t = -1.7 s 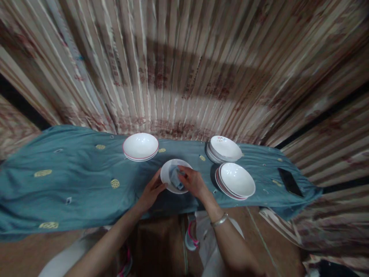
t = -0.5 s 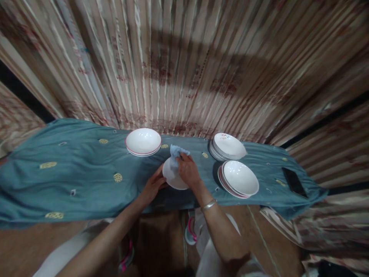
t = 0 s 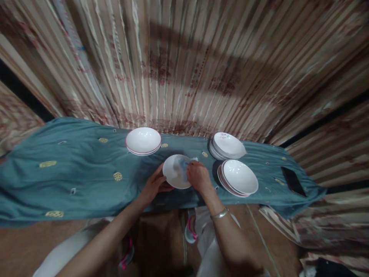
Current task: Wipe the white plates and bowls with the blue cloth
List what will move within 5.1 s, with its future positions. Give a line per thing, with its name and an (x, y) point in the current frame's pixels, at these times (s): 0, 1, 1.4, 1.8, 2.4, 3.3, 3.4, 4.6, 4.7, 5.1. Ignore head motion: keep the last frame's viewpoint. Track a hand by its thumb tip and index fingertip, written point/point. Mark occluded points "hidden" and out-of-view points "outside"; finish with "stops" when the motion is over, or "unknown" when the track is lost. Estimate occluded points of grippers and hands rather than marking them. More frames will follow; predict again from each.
blue cloth: (185, 165) (165, 172) (163, 161) (173, 158) (189, 166) (175, 191) (171, 190) (179, 162) (180, 162) (178, 174)
right hand: (188, 169)/(187, 172) (167, 178)/(159, 172) (166, 168)/(159, 162) (175, 159)/(172, 156) (192, 165)/(192, 166) (174, 188)/(173, 188) (171, 187)/(169, 187) (178, 169)/(174, 165) (180, 169)/(178, 169) (179, 178)/(179, 182)

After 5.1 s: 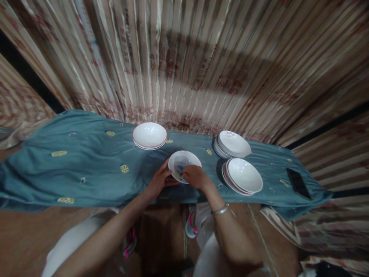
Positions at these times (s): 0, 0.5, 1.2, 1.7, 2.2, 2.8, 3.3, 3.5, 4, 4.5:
blue cloth: (182, 169) (177, 168) (188, 160) (191, 174) (182, 180) (174, 164) (174, 166) (175, 170) (176, 164) (186, 161)
left hand: (173, 171)/(171, 159) (173, 170)/(172, 159) (173, 171)/(171, 158) (174, 170)/(171, 158) (173, 169)/(171, 158) (171, 165)/(170, 158) stops
right hand: (184, 173)/(183, 178) (177, 170)/(171, 168) (192, 165)/(190, 165) (192, 173)/(193, 179) (178, 175)/(172, 176) (174, 167)/(168, 158) (173, 170)/(166, 165) (174, 171)/(166, 169) (178, 160)/(175, 152) (190, 158)/(188, 156)

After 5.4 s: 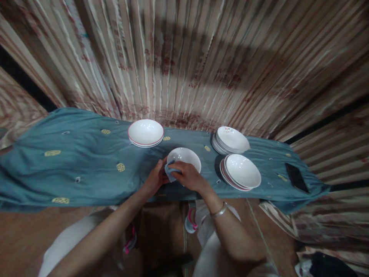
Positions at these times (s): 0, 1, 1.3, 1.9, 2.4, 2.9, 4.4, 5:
white bowl with red flower print: (184, 163) (183, 164) (184, 164) (184, 164) (184, 163) (184, 164) (183, 163) (181, 156)
blue cloth: (171, 170) (192, 158) (183, 153) (174, 164) (183, 163) (175, 160) (203, 158) (203, 150)
left hand: (163, 159)/(172, 157) (171, 166)/(169, 155) (171, 166)/(170, 155) (170, 167)/(168, 157) (171, 167)/(169, 156) (170, 167)/(169, 156) (186, 183)/(189, 180) (178, 158)/(180, 160)
right hand: (172, 173)/(165, 169) (196, 160)/(191, 156) (188, 155)/(183, 150) (174, 165)/(169, 165) (186, 167)/(185, 168) (176, 166)/(171, 161) (206, 150)/(203, 150) (211, 144)/(208, 143)

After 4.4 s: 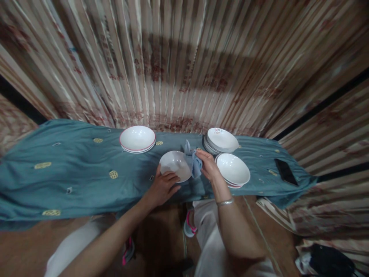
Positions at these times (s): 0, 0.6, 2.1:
white bowl with red flower print: (175, 166) (172, 159) (161, 160)
blue cloth: (193, 160) (193, 152) (169, 150)
left hand: (178, 185)/(182, 182) (170, 162)/(172, 163) (151, 156)/(157, 157)
right hand: (195, 152)/(194, 152) (199, 146)/(197, 145) (170, 146)/(166, 142)

